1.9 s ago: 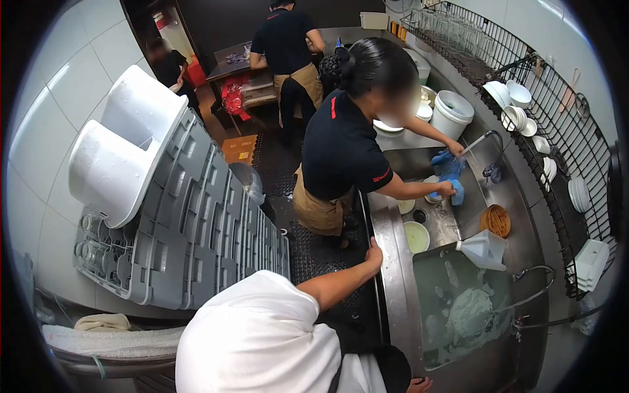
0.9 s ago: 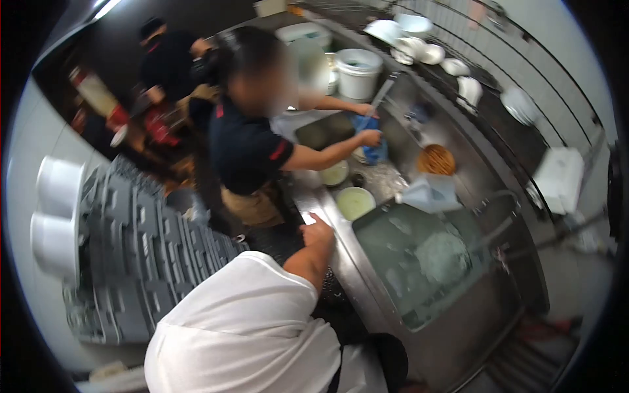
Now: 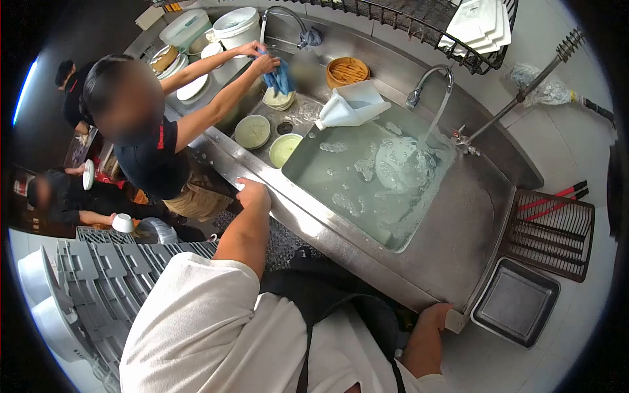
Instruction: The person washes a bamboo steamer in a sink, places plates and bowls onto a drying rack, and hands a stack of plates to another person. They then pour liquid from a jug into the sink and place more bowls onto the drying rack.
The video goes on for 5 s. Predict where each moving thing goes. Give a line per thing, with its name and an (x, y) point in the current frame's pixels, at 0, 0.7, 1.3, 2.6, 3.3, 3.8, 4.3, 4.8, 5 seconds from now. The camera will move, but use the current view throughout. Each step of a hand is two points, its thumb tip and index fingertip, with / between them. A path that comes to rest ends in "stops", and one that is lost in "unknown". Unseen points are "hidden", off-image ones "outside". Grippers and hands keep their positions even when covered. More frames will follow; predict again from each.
left hand: (237, 180)/(246, 197) (236, 180)/(246, 198) (237, 179)/(246, 196) (238, 179)/(246, 197) (238, 179)/(246, 195) (242, 177)/(244, 196) (302, 129)/(295, 137) (276, 123)/(273, 132) (237, 163)/(241, 176)

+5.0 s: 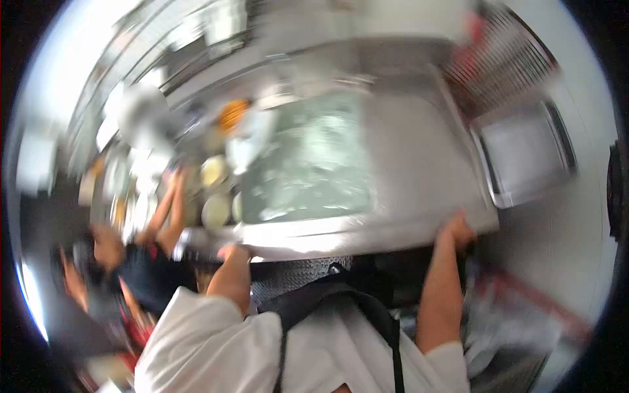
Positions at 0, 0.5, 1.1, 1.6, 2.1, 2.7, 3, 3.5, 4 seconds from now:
translucent jug of green detergent: (413, 324) (413, 324) (413, 324) (413, 324) (419, 321) (425, 304) (464, 295) (425, 254) (377, 243)
white jug cap: hidden hidden hidden hidden hidden (440, 315) (470, 295) (439, 238) (383, 220)
left hand: (209, 246)/(222, 253) (217, 254)/(233, 262) (213, 245)/(226, 254) (247, 207)/(253, 219) (248, 202)/(247, 217) (257, 249)/(248, 261) (340, 239)/(333, 229) (430, 263)/(446, 232) (389, 231)/(374, 213)
right hand: (463, 206)/(468, 229) (464, 202)/(474, 233) (461, 200)/(459, 219) (428, 288)/(425, 286) (418, 320)/(415, 319) (434, 311)/(432, 310) (473, 300)/(476, 306) (445, 232)/(441, 222) (398, 225)/(396, 223)

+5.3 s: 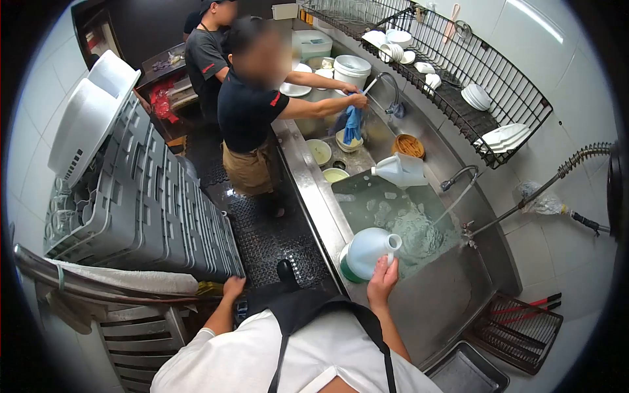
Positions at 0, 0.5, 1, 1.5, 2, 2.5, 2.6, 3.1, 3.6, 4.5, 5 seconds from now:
translucent jug of green detergent: (367, 253) (353, 249) (347, 252) (364, 191) (376, 166) (374, 163) (375, 163) (374, 160) (400, 188) outside outside
white jug cap: hidden hidden hidden hidden hidden hidden hidden hidden (330, 195) (431, 372) (368, 385)
left hand: (246, 279)/(239, 282) (241, 294)/(236, 297) (243, 307)/(240, 311) (241, 307)/(240, 311) (236, 304)/(237, 308) (235, 302)/(235, 305) (235, 302)/(235, 305) (236, 302)/(235, 305) (331, 206)/(329, 194) (419, 372)/(432, 377) (366, 382)/(367, 387)
right hand: (383, 258)/(380, 261) (370, 249)/(369, 252) (375, 242)/(371, 244) (373, 153)/(380, 161) (371, 135)/(380, 138) (370, 138)/(377, 142) (370, 139)/(377, 142) (373, 131)/(382, 135) (417, 181)/(414, 193) (409, 368)/(398, 375) (360, 375)/(349, 374)

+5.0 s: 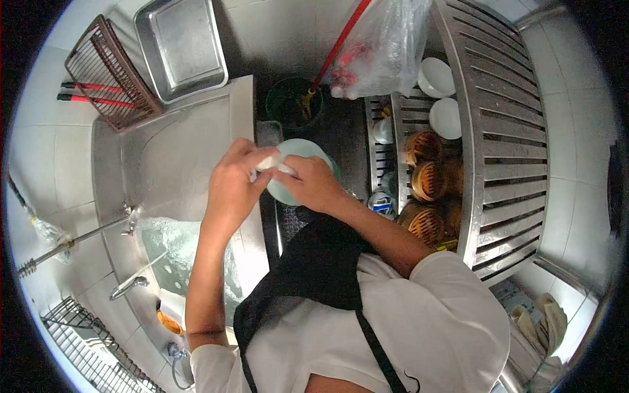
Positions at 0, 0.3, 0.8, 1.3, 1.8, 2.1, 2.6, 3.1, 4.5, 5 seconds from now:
translucent jug of green detergent: (300, 169) (306, 154) (313, 139) (323, 135) (325, 134) (321, 137) (324, 146) (347, 155) hidden hidden
white jug cap: (265, 162) (276, 146) (287, 127) (293, 126) (296, 127) (294, 134) (338, 148) (361, 156) hidden hidden
left hand: (266, 170)/(267, 158) (280, 156)/(281, 141) (290, 140)/(294, 127) (302, 119)/(285, 129) (307, 129)/(295, 124) (302, 138)/(295, 127) (298, 155)/(312, 138) (297, 166)/(298, 144) (254, 296)/(255, 300) unknown
right hand: (272, 175)/(288, 176) (281, 162)/(296, 164) (292, 150)/(304, 151) (301, 144)/(312, 147) (303, 143)/(312, 146) (301, 147)/(311, 149) (306, 157)/(315, 158) (352, 157)/(351, 159) (230, 84)/(231, 78) unknown

